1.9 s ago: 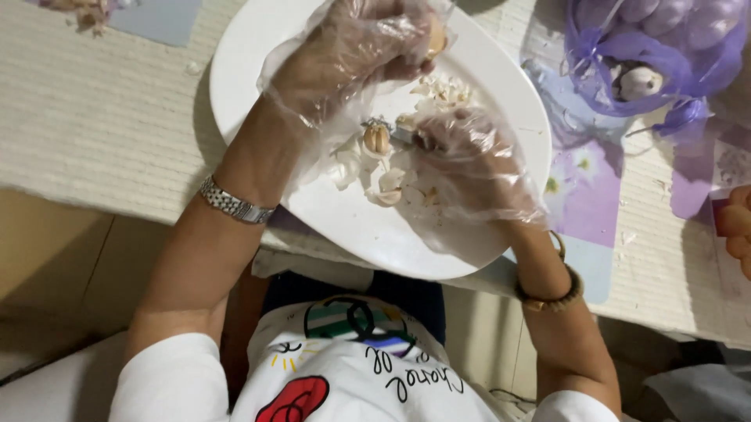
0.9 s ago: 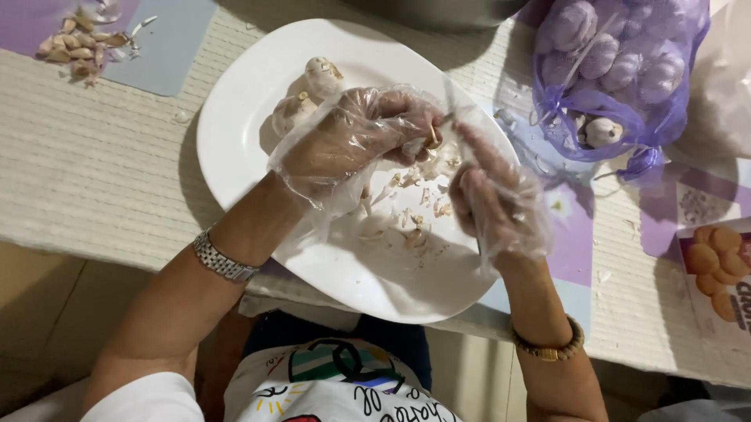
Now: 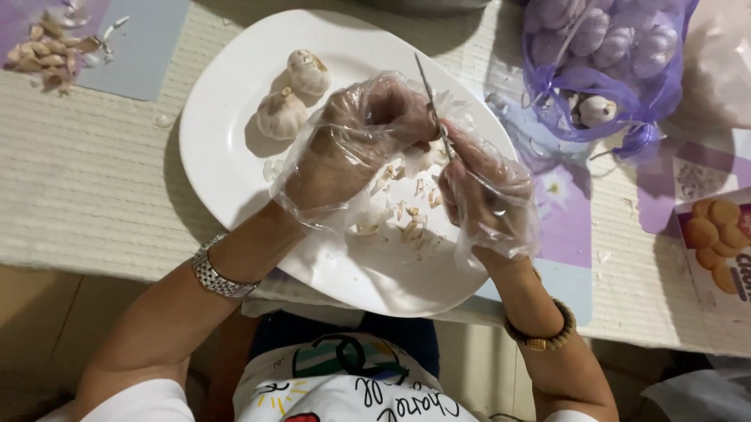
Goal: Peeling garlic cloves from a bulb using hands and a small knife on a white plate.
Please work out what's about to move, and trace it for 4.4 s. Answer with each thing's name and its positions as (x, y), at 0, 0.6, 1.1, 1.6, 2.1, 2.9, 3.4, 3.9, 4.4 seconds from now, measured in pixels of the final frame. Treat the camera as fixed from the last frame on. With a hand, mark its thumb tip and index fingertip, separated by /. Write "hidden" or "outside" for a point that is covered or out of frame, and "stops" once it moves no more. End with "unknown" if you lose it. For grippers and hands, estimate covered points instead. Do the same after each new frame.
small knife with dark green handle: (447, 147) (451, 154) (478, 144) (454, 165) (455, 166) (451, 173) (451, 166) (486, 152) (463, 148)
single garlic clove: (433, 131) (439, 131) (440, 112) (449, 120) (446, 132) (442, 147) (439, 144) (462, 143) (452, 144)
left hand: (422, 128)/(418, 134) (420, 135)/(440, 105) (355, 102)/(418, 96) (426, 148)/(450, 99) (441, 156)/(452, 116) (434, 154)/(437, 129) (413, 169)/(416, 122) (385, 137)/(453, 129) (435, 145)/(451, 130)
right hand: (456, 167)/(445, 130) (468, 176)/(454, 121) (485, 163)/(482, 117) (449, 183)/(467, 136) (450, 185)/(460, 137) (447, 190)/(459, 142) (452, 195)/(470, 161) (490, 162)/(463, 147) (499, 184)/(469, 134)

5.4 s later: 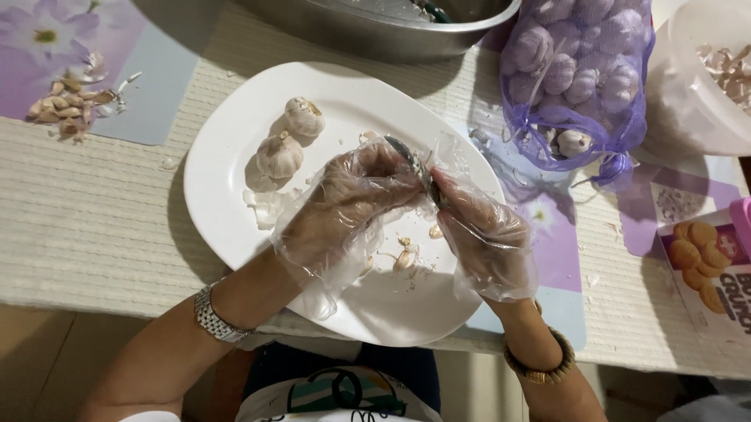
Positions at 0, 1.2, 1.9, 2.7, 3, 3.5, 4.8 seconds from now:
small knife with dark green handle: (434, 193) (447, 221) (450, 209) (441, 231) (437, 240) stops
single garlic clove: (422, 188) (419, 206) (427, 220) (428, 208) (424, 218) (435, 206) (430, 193)
left hand: (399, 197)/(408, 170) (410, 188)/(424, 172) (426, 209)/(434, 194) (408, 201)/(424, 192) (421, 220)/(443, 211) (389, 255)/(424, 195) (425, 207)/(425, 183)
right hand: (447, 220)/(436, 179) (455, 239)/(449, 206) (471, 226)/(446, 196) (444, 229)/(444, 199) (445, 212)/(450, 197) (438, 194)/(441, 223) (442, 206)/(442, 187)

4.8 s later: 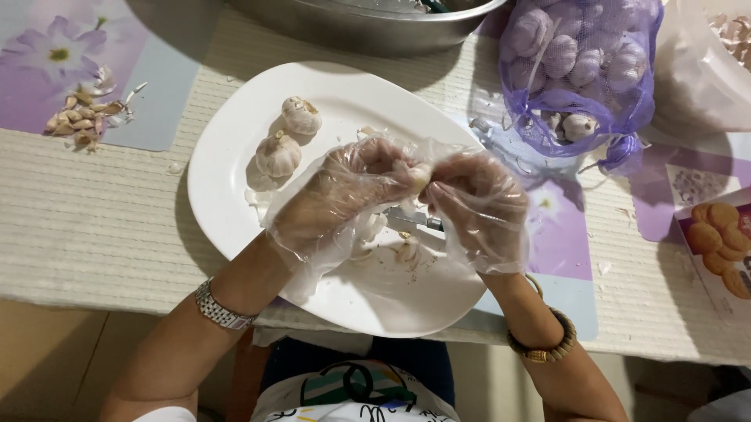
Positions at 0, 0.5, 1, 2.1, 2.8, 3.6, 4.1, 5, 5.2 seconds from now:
single garlic clove: (419, 177) (416, 169) (418, 181) (423, 200) (420, 197) (414, 179) (419, 183) (425, 192) (426, 193)
left hand: (411, 190)/(412, 167) (393, 146)/(416, 134) (410, 201)/(425, 165) (407, 214)/(431, 185) (411, 218)/(428, 181) (414, 188)/(432, 154) (416, 195)/(436, 150) (425, 207)/(447, 163) (424, 206)/(444, 164)
right hand: (434, 191)/(433, 171) (415, 198)/(421, 182) (417, 198)/(425, 192) (505, 194)/(473, 201) (468, 170)/(469, 172) (449, 194)/(450, 180) (441, 207)/(440, 194) (435, 202)/(432, 188) (440, 198)/(438, 184)

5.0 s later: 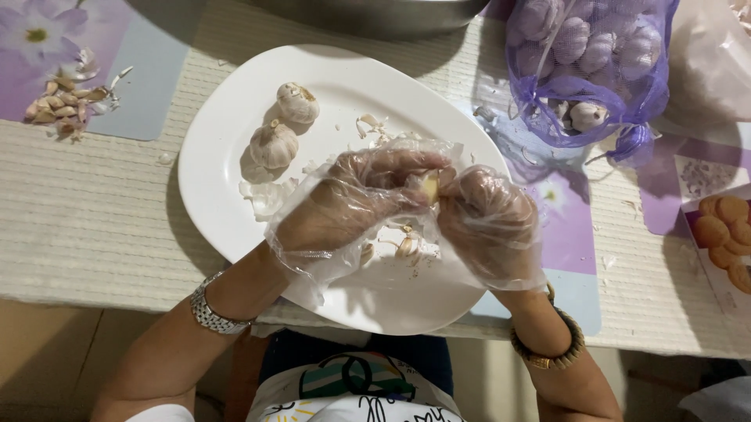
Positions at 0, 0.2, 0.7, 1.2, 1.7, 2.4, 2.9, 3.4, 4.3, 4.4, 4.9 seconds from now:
single garlic clove: (429, 186) (431, 187) (429, 181) (432, 191) (421, 181) (418, 199) (415, 216) (417, 195) (414, 184) (416, 183) (423, 183)
left hand: (431, 204)/(454, 157) (430, 203)/(451, 158) (417, 205)/(423, 166) (415, 203)/(425, 172) (413, 187)/(419, 167) (431, 194)/(429, 191) (425, 198)/(437, 199) (426, 216)/(433, 183) (377, 191)/(391, 156) (359, 183)/(383, 158) (398, 168)/(415, 160)
right hand: (439, 195)/(436, 181) (445, 191)/(442, 177) (436, 196)/(432, 185) (453, 177)/(461, 192) (438, 201)/(427, 180) (430, 211)/(428, 199) (469, 197)/(448, 201) (445, 194)/(450, 185) (425, 204)/(428, 191) (426, 204)/(428, 187) (433, 216)/(434, 202)

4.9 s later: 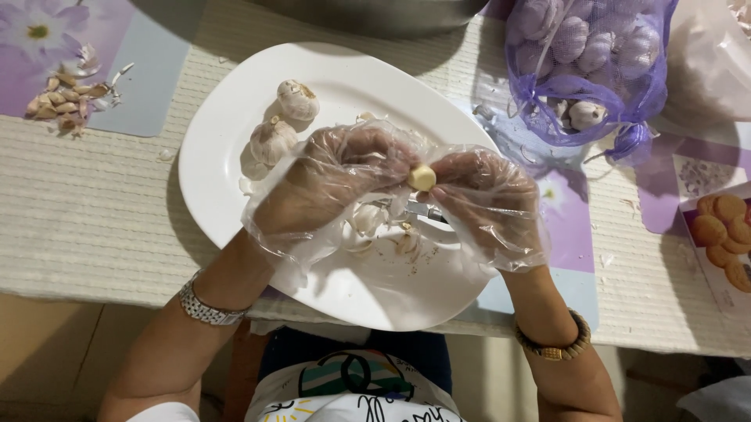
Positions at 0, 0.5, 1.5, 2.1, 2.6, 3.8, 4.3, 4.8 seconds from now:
single garlic clove: (422, 177) (428, 191) (423, 173) (426, 175) (423, 174) (418, 179) (421, 178) (428, 186)
left hand: (397, 162)/(415, 154) (404, 202)/(416, 163) (400, 173)/(417, 145) (401, 189)/(427, 149) (407, 169)/(425, 151) (408, 189)/(418, 159) (415, 193)/(414, 169) (413, 181)/(435, 150)
right hand: (432, 211)/(433, 197) (426, 199)/(432, 178) (452, 187)/(441, 169) (445, 195)/(437, 179) (440, 194)/(436, 181) (429, 200)/(428, 183) (436, 189)/(433, 199) (457, 188)/(457, 172)

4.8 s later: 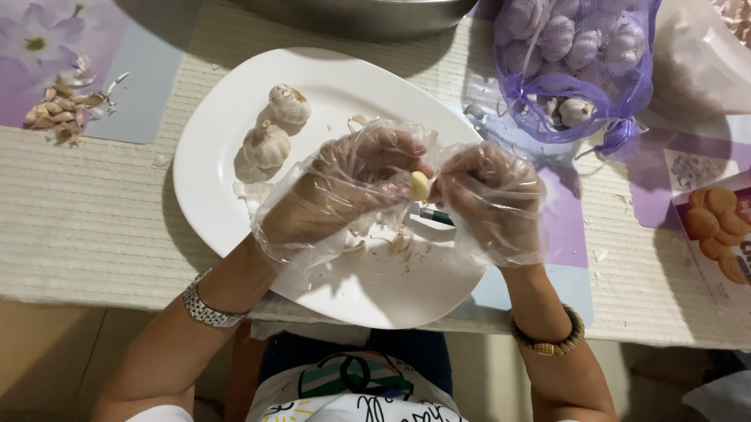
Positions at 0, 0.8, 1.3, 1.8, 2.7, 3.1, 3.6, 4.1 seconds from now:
single garlic clove: (419, 185) (408, 174) (405, 168) (413, 171) (414, 182) (416, 185) (418, 191) (411, 193)
left hand: (404, 180)/(424, 149) (406, 176)/(412, 155) (397, 176)/(423, 146) (408, 182)/(421, 151) (409, 194)/(421, 167) (420, 202)/(431, 167) (411, 193)/(428, 172) (411, 193)/(423, 173)
right hand: (449, 187)/(449, 171) (426, 193)/(436, 179) (419, 195)/(433, 181) (424, 190)/(426, 178) (413, 195)/(419, 184) (419, 193)/(423, 181) (426, 184)/(427, 173) (427, 189)/(427, 180)

